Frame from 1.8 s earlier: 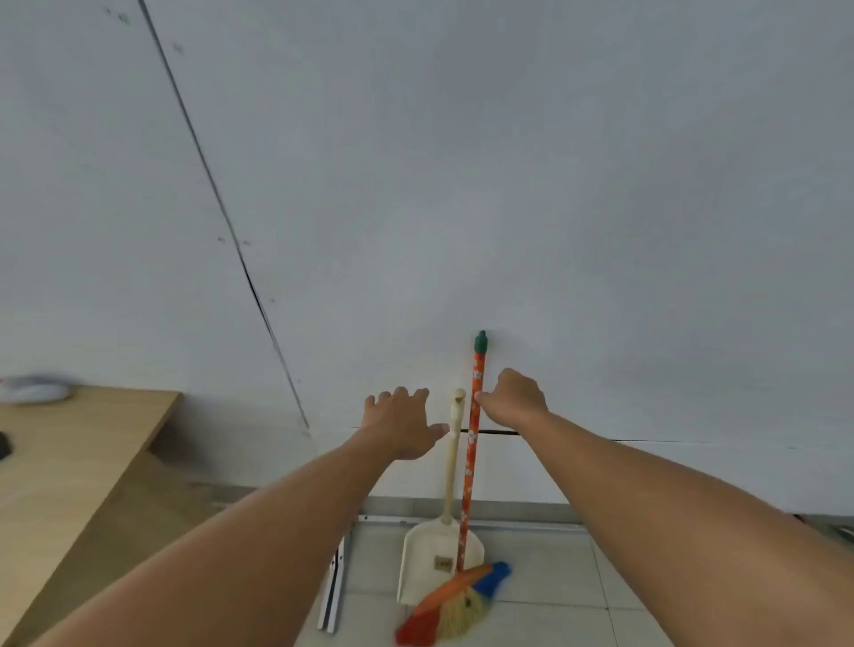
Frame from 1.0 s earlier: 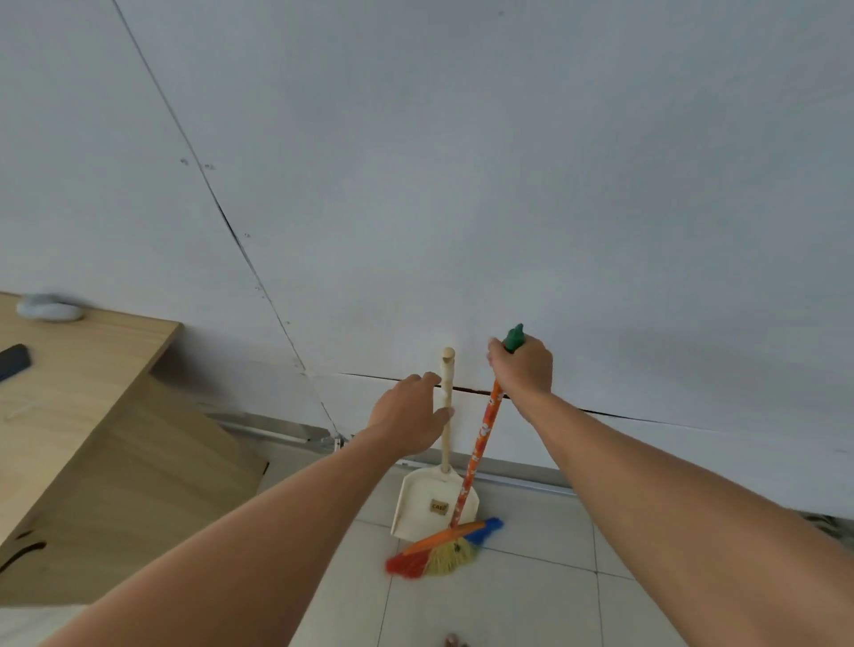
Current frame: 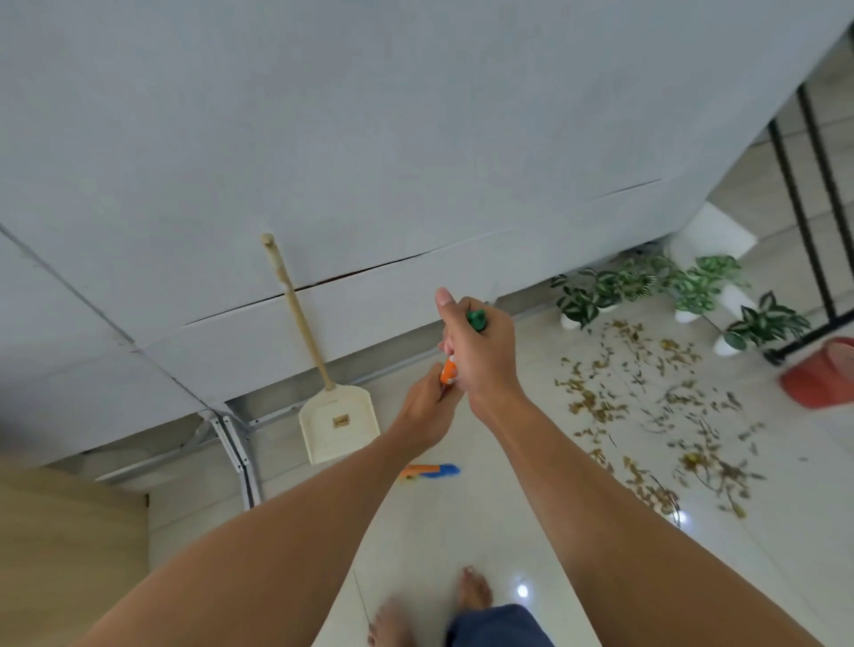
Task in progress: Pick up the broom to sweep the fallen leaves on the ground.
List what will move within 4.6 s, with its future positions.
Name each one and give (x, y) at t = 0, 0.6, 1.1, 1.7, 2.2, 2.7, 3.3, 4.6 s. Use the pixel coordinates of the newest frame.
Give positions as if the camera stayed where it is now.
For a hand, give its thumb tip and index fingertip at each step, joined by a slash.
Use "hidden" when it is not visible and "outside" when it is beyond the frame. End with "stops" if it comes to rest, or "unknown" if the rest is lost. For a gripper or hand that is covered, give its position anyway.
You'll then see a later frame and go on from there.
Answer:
orange broom with multicolored bristles: (438, 403) (691, 534) (792, 598) outside outside outside outside (841, 451)
dry fallen leaves and twigs: (654, 414) (654, 414) (654, 414) (654, 414) (654, 414) outside outside outside
left hand: (451, 388)/(450, 397) (685, 500)/(654, 529) (794, 578)/(785, 604) outside outside outside outside (843, 459)/outside
right hand: (442, 291)/(462, 345) (786, 459)/(810, 524) outside outside outside outside outside outside

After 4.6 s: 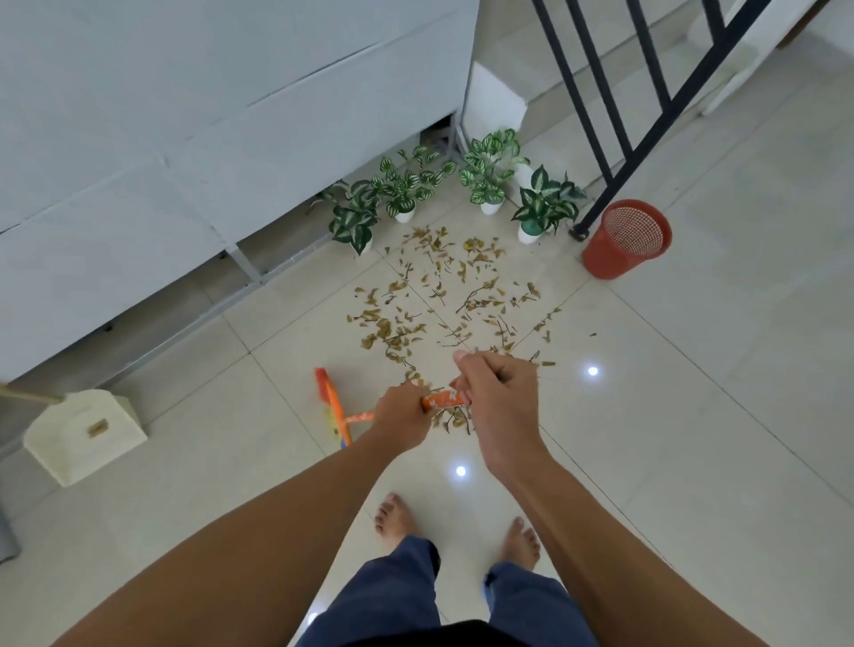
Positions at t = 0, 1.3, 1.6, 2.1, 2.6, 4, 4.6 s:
orange broom with multicolored bristles: (380, 414) (422, 373) (419, 355) (442, 317) (438, 288) (416, 246) (428, 228)
dry fallen leaves and twigs: (450, 320) (467, 302) (486, 293) (500, 274) (479, 253) (460, 230) (452, 225)
left hand: (430, 404)/(421, 421) (475, 365)/(459, 380) (447, 364)/(439, 373) (477, 331)/(463, 338) (465, 314)/(458, 316) (464, 285)/(443, 285) (465, 269)/(446, 264)
right hand: (463, 354)/(484, 401) (523, 295)/(539, 346) (498, 314)/(517, 357) (537, 258)/(549, 299) (514, 230)/(529, 269) (509, 196)/(509, 222) (515, 182)/(509, 218)

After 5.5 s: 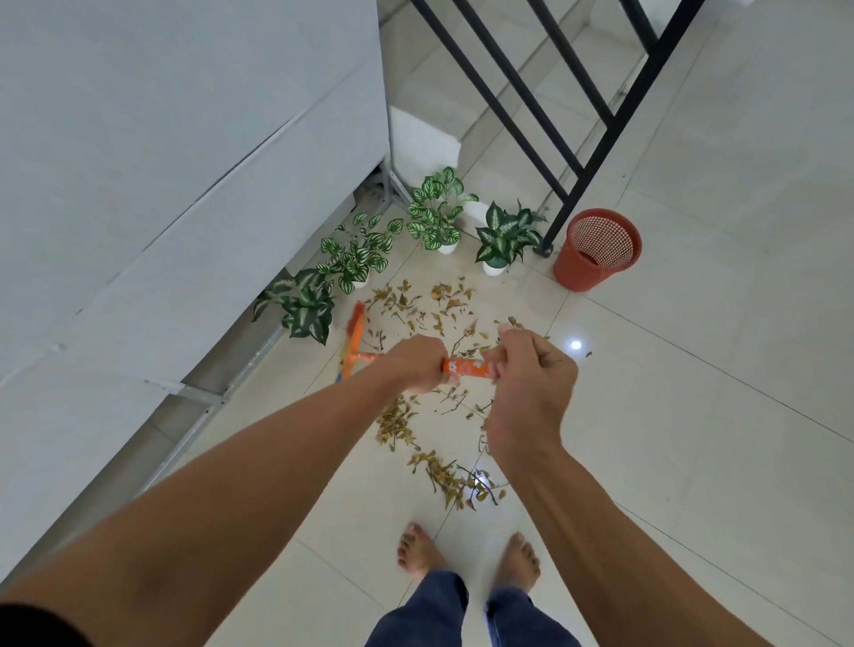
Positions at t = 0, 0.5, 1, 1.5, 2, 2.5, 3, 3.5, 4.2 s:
orange broom with multicolored bristles: (398, 362) (421, 365) (454, 350) (503, 311) (505, 286) (528, 273) (543, 279) (542, 277) (587, 288)
dry fallen leaves and twigs: (443, 390) (449, 383) (485, 371) (529, 344) (545, 330) (556, 316) (563, 319) (559, 328) (598, 335)
left hand: (450, 374)/(434, 381) (477, 378)/(458, 384) (496, 364)/(483, 373) (512, 328)/(511, 330) (510, 302)/(511, 305) (541, 297)/(539, 299) (560, 305)/(550, 307) (548, 303)/(543, 303) (574, 318)/(576, 325)
right hand: (505, 329)/(501, 376) (535, 328)/(529, 372) (558, 311)/(552, 334) (584, 271)/(598, 300) (583, 245)/(605, 256) (636, 225)/(660, 241) (646, 232)/(681, 245) (622, 247)/(647, 263) (687, 244)/(705, 281)

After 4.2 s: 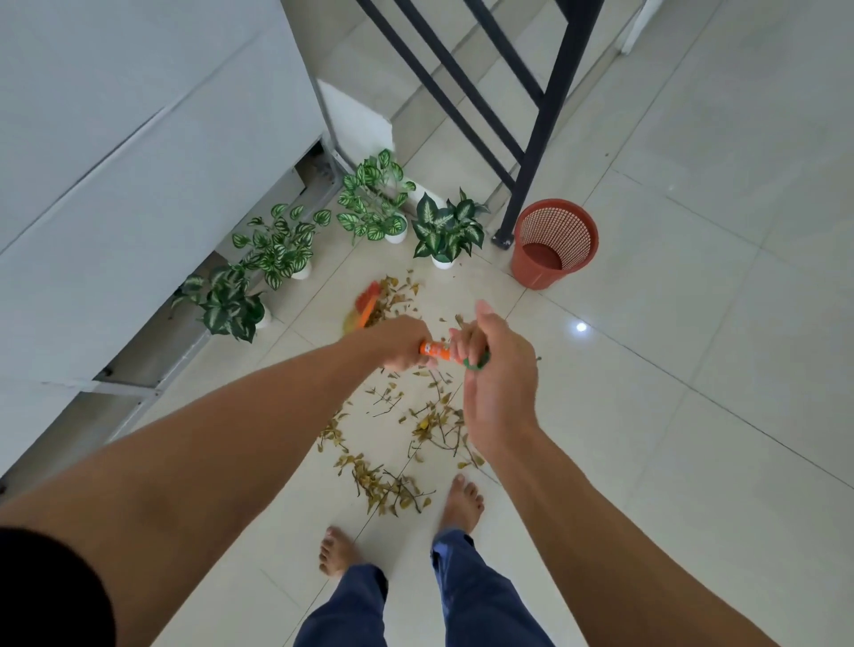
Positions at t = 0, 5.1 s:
orange broom with multicolored bristles: (396, 340) (718, 556)
dry fallen leaves and twigs: (400, 398) (404, 418)
right hand: (475, 307)/(475, 362) (695, 562)/(698, 614)

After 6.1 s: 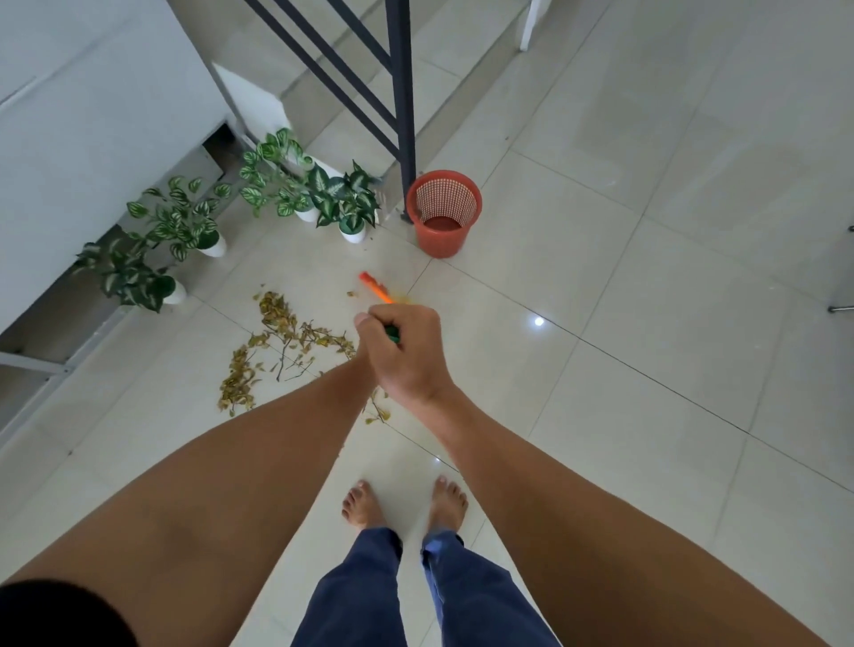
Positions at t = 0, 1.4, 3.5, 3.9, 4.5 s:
orange broom with multicolored bristles: (392, 317) (426, 381) (231, 513) (274, 468) (250, 472)
dry fallen leaves and twigs: (287, 355) (301, 377) (245, 398) stops
right hand: (362, 314)/(389, 349) (473, 355)/(476, 413) (279, 489)/(259, 542) (267, 512)/(242, 572) (268, 517)/(249, 569)

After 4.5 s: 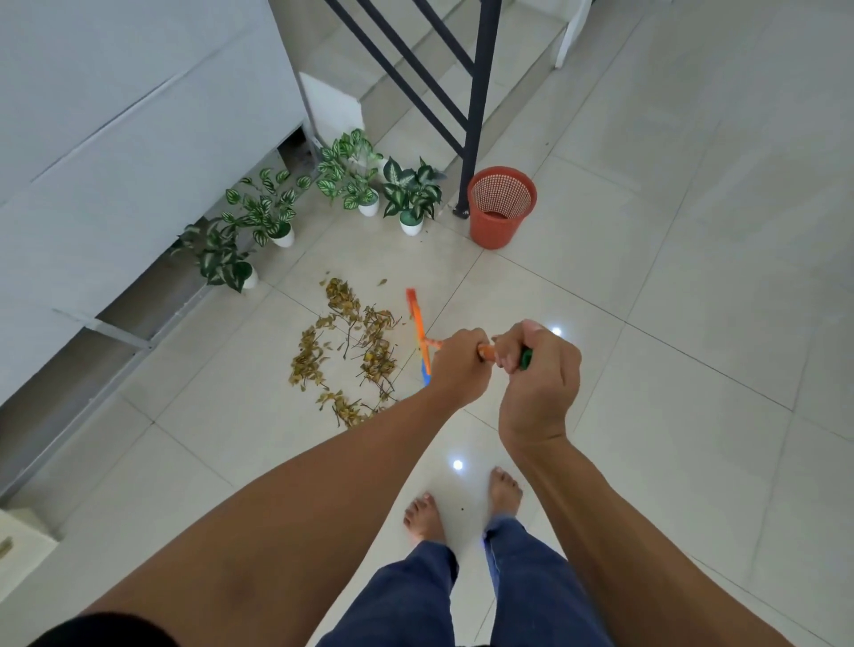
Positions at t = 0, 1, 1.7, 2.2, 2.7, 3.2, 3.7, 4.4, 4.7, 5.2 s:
orange broom with multicolored bristles: (451, 347) (444, 379) (471, 363) (489, 345) (455, 364) (437, 379) (343, 416) (251, 440) (282, 446) (273, 424)
dry fallen leaves and twigs: (344, 354) (429, 329) (420, 338) (438, 313) (428, 315) (393, 339) (328, 346) (262, 368) (268, 377) (251, 369)
left hand: (480, 353)/(475, 362) (449, 342)/(448, 350) (462, 328)/(467, 334) (471, 324)/(479, 329) (439, 335)/(446, 339) (445, 356)/(455, 359) (367, 379)/(377, 384) (301, 391)/(308, 403) (332, 407)/(336, 424) (324, 380)/(333, 394)
right hand: (526, 335)/(514, 373) (529, 244)/(558, 288) (492, 258)/(534, 278) (519, 240)/(551, 267) (488, 251)/(526, 276) (475, 293)/(501, 319) (384, 304)/(405, 335) (282, 324)/(295, 365) (310, 360)/(314, 399) (302, 329)/(311, 373)

